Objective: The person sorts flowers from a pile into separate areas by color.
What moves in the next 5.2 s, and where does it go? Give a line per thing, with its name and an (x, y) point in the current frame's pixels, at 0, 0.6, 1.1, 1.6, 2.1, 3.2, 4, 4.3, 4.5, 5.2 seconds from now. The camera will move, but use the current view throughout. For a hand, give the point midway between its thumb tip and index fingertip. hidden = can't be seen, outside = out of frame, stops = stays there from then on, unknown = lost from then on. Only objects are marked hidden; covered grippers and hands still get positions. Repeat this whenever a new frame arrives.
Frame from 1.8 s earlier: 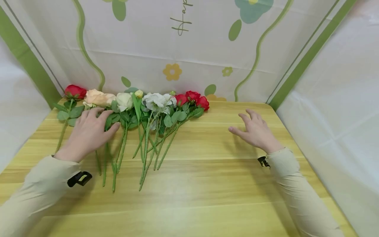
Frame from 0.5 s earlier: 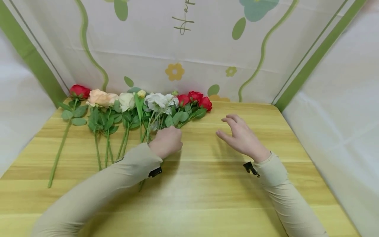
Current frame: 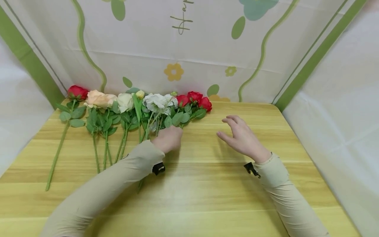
red rose: (187, 115) (192, 112) (210, 106) (214, 109) (218, 111) (245, 113) (281, 122) (283, 121) (284, 122) (284, 126)
left hand: (176, 141) (188, 142) (209, 145) (214, 151) (215, 154) (176, 146) (172, 146) (173, 147) (173, 147) (162, 147)
right hand: (221, 127) (218, 127) (213, 127) (213, 131) (215, 134) (251, 134) (288, 134) (293, 129) (294, 126) (255, 134)

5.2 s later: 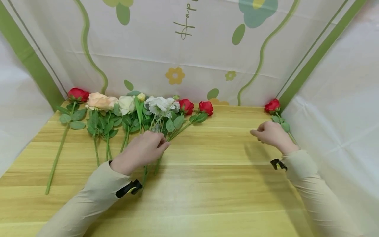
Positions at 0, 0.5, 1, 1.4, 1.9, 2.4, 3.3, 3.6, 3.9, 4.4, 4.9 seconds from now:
red rose: (175, 124) (175, 124) (175, 124) (175, 124) (176, 123) (183, 100) (192, 94) (199, 100) (208, 107) (206, 113) (218, 106)
left hand: (166, 149) (162, 155) (162, 161) (160, 160) (154, 156) (173, 148) (193, 157) (196, 163) (198, 170) (196, 172) (181, 155)
right hand: (255, 137) (227, 139) (219, 146) (218, 148) (216, 149) (208, 143) (196, 144) (196, 144) (198, 143) (199, 147) (218, 137)

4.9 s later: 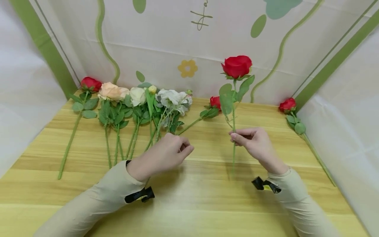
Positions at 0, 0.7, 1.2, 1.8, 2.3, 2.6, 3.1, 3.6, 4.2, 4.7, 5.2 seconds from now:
red rose: (234, 102) (293, 118) (312, 122) (309, 124) stops
left hand: (193, 151) (189, 155) (185, 158) (185, 160) (181, 154) (182, 153) (183, 154) (185, 144) (192, 138) (193, 136) (194, 130)
right hand: (231, 134) (299, 135) (326, 141) (319, 137) (266, 127) (239, 130) (230, 133) stops

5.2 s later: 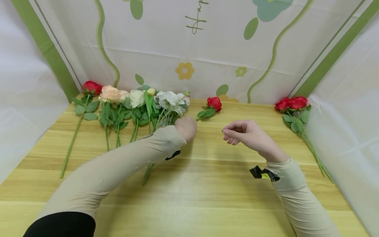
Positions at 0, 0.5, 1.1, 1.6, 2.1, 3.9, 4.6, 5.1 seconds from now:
red rose: (200, 118) (202, 123) (209, 114) (207, 94) (202, 93) (285, 124) (281, 123) (281, 123)
left hand: (191, 129) (192, 131) (204, 139) (215, 130) (213, 129) (169, 128) (153, 126) (154, 135)
right hand: (224, 133) (224, 133) (223, 132) (218, 133) (213, 143) (311, 147) (274, 139) (230, 132)

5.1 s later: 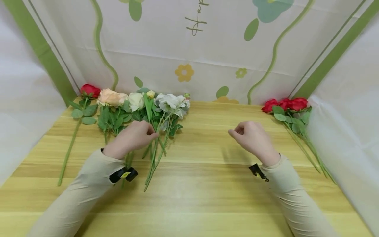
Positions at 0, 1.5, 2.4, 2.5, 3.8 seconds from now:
white flower stem with bud: (162, 120) (173, 117) (189, 122) (192, 124) (214, 128)
left hand: (155, 139) (174, 130) (187, 146) (188, 148) (183, 147)
right hand: (232, 134) (209, 137) (194, 132) (194, 134) (215, 137)

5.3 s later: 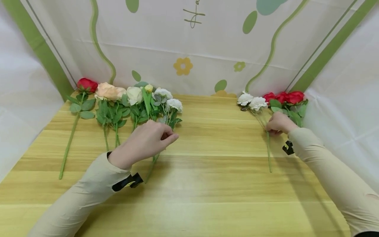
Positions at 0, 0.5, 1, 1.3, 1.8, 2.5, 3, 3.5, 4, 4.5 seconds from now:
white flower stem with leaves: (169, 120) (169, 120) (169, 120) (169, 120) (169, 124) (175, 126) (185, 126) (195, 120) (197, 114) (199, 115)
left hand: (172, 141) (168, 140) (157, 143) (158, 147) (156, 153) (164, 153) (175, 153) (188, 150) (194, 149) (197, 154)
right hand: (271, 129) (266, 120) (233, 119) (221, 127) (219, 129) (217, 132) (216, 133) (207, 139) (197, 132) (195, 136)

